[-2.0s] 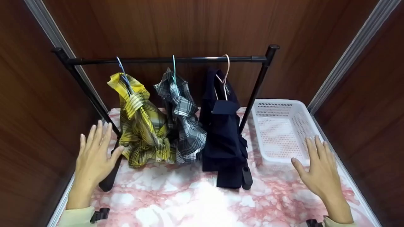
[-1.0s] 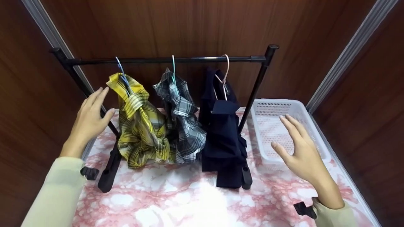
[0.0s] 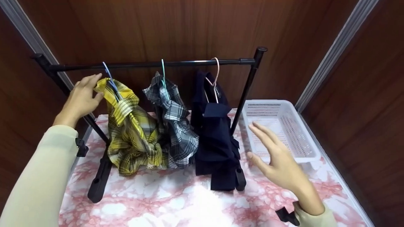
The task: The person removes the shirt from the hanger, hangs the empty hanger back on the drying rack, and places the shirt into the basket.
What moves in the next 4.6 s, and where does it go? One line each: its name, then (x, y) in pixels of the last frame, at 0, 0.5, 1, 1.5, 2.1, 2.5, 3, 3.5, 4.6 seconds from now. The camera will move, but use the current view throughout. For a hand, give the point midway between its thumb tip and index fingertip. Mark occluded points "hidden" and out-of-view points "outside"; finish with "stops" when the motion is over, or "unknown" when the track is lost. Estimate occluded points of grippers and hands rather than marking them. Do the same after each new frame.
blue hanger: (114, 88) (114, 88) (117, 91) (118, 95) (124, 97) (128, 99) (127, 98) (123, 96) (118, 105)
left hand: (106, 81) (104, 82) (108, 86) (106, 89) (110, 89) (112, 89) (107, 87) (102, 84) (96, 86)
right hand: (252, 136) (244, 140) (235, 142) (230, 144) (230, 144) (230, 146) (228, 149) stops

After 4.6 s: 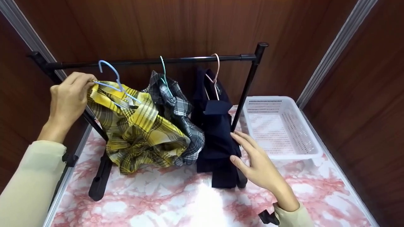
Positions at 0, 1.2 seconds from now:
right hand: (234, 143) (235, 131)

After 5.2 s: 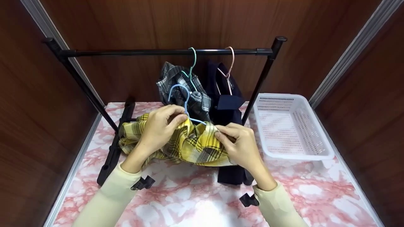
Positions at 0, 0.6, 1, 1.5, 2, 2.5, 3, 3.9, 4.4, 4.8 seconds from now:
yellow plaid shirt: (183, 144) (183, 143) (183, 143) (181, 143) (181, 143) (181, 143) (181, 143) (182, 143) (179, 146) (177, 151)
blue hanger: (187, 128) (183, 126) (180, 126) (176, 126) (174, 125) (172, 124) (170, 124) stops
left hand: (190, 112) (184, 111) (181, 111) (178, 110) (175, 110) (174, 109) (172, 109) (166, 106) stops
right hand: (218, 129) (223, 131) (228, 134) (233, 136) (238, 138) (240, 139) (243, 141) (243, 144) (230, 156) (222, 167)

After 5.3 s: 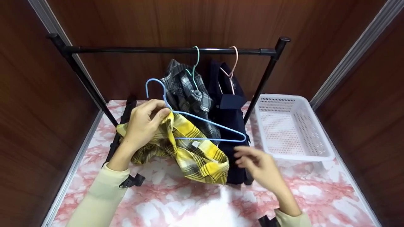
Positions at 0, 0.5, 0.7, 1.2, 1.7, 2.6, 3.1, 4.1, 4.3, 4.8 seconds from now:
yellow plaid shirt: (179, 149) (179, 151) (179, 150) (180, 150) (180, 149) (179, 150) (177, 150) (169, 155) (161, 157) (159, 161)
blue hanger: (172, 123) (176, 126) (178, 127) (180, 128) (181, 129) (185, 128) (192, 126) (204, 125) (203, 127) (206, 128)
left hand: (172, 108) (176, 111) (178, 112) (181, 114) (183, 114) (178, 116) (173, 115) (162, 119) (161, 122) (160, 126)
right hand: (241, 152) (240, 129) (230, 128) (224, 129) (223, 131) (231, 131) (237, 130) (248, 130) (249, 131) (251, 132)

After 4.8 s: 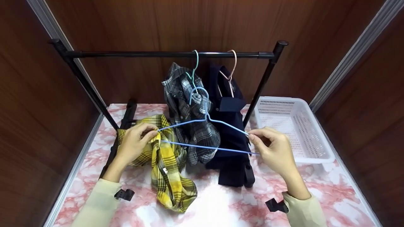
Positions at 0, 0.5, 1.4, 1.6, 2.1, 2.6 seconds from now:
blue hanger: (206, 131) (212, 123) (204, 118) (203, 118) (201, 116) (197, 111)
left hand: (161, 129) (159, 134) (159, 151) (156, 139) (156, 119) (152, 91)
right hand: (251, 134) (256, 132) (249, 129) (248, 129) (245, 127) (241, 124)

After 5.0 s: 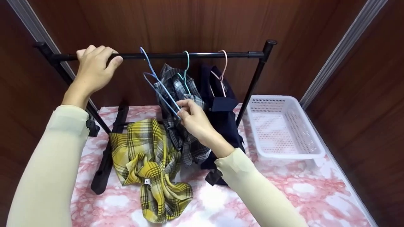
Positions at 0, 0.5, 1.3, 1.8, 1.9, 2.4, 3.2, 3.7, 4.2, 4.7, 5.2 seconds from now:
yellow plaid shirt: (150, 168) (150, 168) (150, 168) (150, 168) (150, 168) (150, 168) (149, 169) (153, 170) (154, 172) (155, 173) (159, 179)
left hand: (124, 56) (124, 56) (123, 56) (113, 58) (109, 64) (126, 114) (146, 145) (150, 150) (147, 148) (147, 150) (148, 161)
right hand: (182, 106) (181, 113) (189, 119) (190, 129) (189, 134) (184, 160) (165, 164) (169, 160) (171, 160) (171, 164) (176, 165)

